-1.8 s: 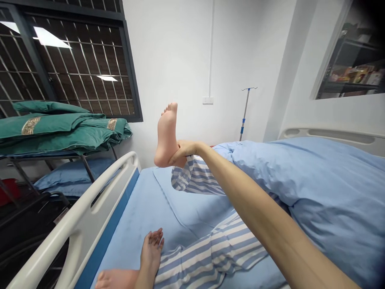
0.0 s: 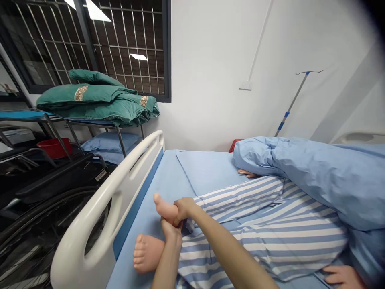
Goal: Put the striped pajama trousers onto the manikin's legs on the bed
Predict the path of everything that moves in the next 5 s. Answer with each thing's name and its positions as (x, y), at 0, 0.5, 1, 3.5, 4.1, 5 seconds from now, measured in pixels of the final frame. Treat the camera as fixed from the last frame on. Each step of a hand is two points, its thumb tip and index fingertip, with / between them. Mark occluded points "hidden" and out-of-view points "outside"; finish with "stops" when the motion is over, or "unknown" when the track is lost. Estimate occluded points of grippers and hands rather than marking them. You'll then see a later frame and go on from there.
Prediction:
manikin's right leg in striped pajamas: (229, 202) (248, 177) (258, 174) (250, 172) (253, 161) (245, 175)
left hand: (166, 211)/(170, 206) (185, 165)/(182, 159) (200, 168)/(187, 156) (203, 167)/(188, 156) unknown
right hand: (178, 226)/(177, 212) (193, 177)/(190, 167) (197, 171)/(192, 163) (198, 165)/(195, 159) (227, 133)/(222, 131) (194, 173)/(192, 167)

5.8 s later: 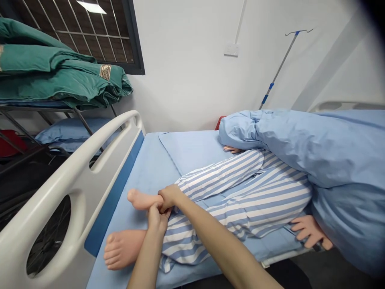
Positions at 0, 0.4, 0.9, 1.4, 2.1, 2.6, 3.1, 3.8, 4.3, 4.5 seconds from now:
manikin's right leg in striped pajamas: (208, 181) (208, 182) (223, 166) (239, 140) (246, 136) (234, 154) (210, 178) (232, 184) stops
manikin's left leg in striped pajamas: (232, 219) (232, 219) (232, 219) (232, 219) (232, 219) (232, 219) (232, 219) (236, 228) (309, 236) hidden
left hand: (163, 205)/(160, 200) (161, 202)/(159, 200) (160, 188)/(147, 176) (221, 109)/(180, 73) (218, 91)/(210, 91) (179, 134)/(181, 134) (160, 202)/(159, 200) (154, 252)/(146, 244) (162, 232)/(154, 228) (202, 185)/(182, 156)
right hand: (162, 212)/(162, 200) (163, 212)/(162, 200) (161, 191)/(161, 178) (209, 106)/(200, 103) (216, 98)/(207, 96) (182, 138)/(180, 132) unknown

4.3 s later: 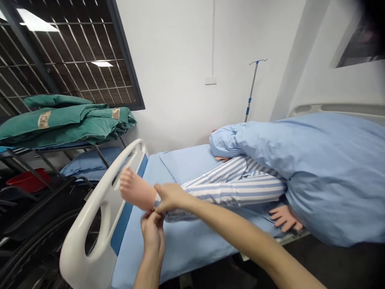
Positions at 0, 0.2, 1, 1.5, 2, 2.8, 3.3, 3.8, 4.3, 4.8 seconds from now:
manikin's left leg in striped pajamas: (217, 194) (229, 176) (217, 164) (224, 183) (214, 215) (214, 217) (222, 198) (235, 171) (238, 149) (229, 172)
left hand: (161, 214)/(156, 213) (169, 178)/(161, 167) (185, 149)/(175, 134) (164, 189)/(158, 178) (163, 242)/(160, 230) unknown
right hand: (157, 213)/(157, 195) (170, 174)/(166, 162) (192, 143)/(179, 131) (164, 188)/(161, 170) (159, 245)/(159, 224) (162, 247)/(162, 226) (160, 216)/(155, 204) (184, 152)/(177, 140) (206, 123)/(199, 113) (178, 159)/(172, 146)

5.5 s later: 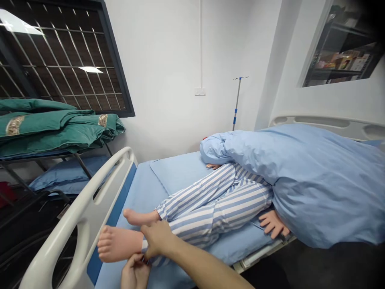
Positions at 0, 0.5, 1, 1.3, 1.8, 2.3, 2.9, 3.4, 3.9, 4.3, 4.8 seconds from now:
manikin's left leg in striped pajamas: (208, 221) (207, 230) (208, 222) (214, 206) (226, 187) (235, 163) (212, 188) (206, 215) (207, 228) (207, 222) (215, 200)
right hand: (145, 259)/(144, 236) (148, 277)/(149, 249) (147, 258)/(145, 238) (129, 225)/(123, 218) (158, 188)/(155, 170) (192, 132)/(184, 123) (154, 186)/(154, 168) (142, 245)/(143, 221) (149, 271)/(150, 245) (145, 262)/(145, 235) (149, 217)/(150, 193)

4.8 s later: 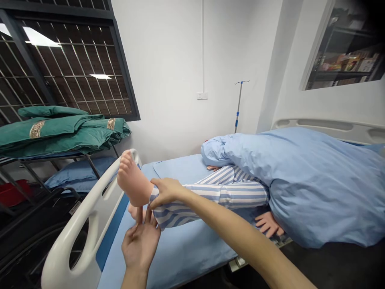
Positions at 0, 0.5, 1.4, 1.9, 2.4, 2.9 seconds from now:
manikin's right leg in striped pajamas: (214, 178) (214, 178) (214, 178) (214, 178) (214, 178) (192, 183)
manikin's left leg in striped pajamas: (208, 197) (195, 187) (205, 203) (209, 229) (208, 231) (205, 234)
left hand: (135, 225)/(140, 205) (151, 194)/(153, 174) (133, 230)/(137, 214) unknown
right hand: (150, 209)/(152, 190) (167, 177)/(160, 163) (146, 218)/(148, 200) (149, 256)/(151, 234) (153, 254)/(154, 234) (189, 212)/(188, 207)

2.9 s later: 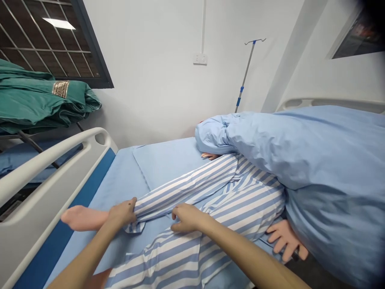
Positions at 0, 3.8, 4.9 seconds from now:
manikin's right leg in striped pajamas: (177, 191) (196, 159) (197, 158)
left hand: (131, 217)/(136, 206) (176, 194)/(170, 186) (177, 194)/(170, 186)
right hand: (173, 230)/(173, 219) (204, 165)/(202, 158) (204, 165)/(204, 156)

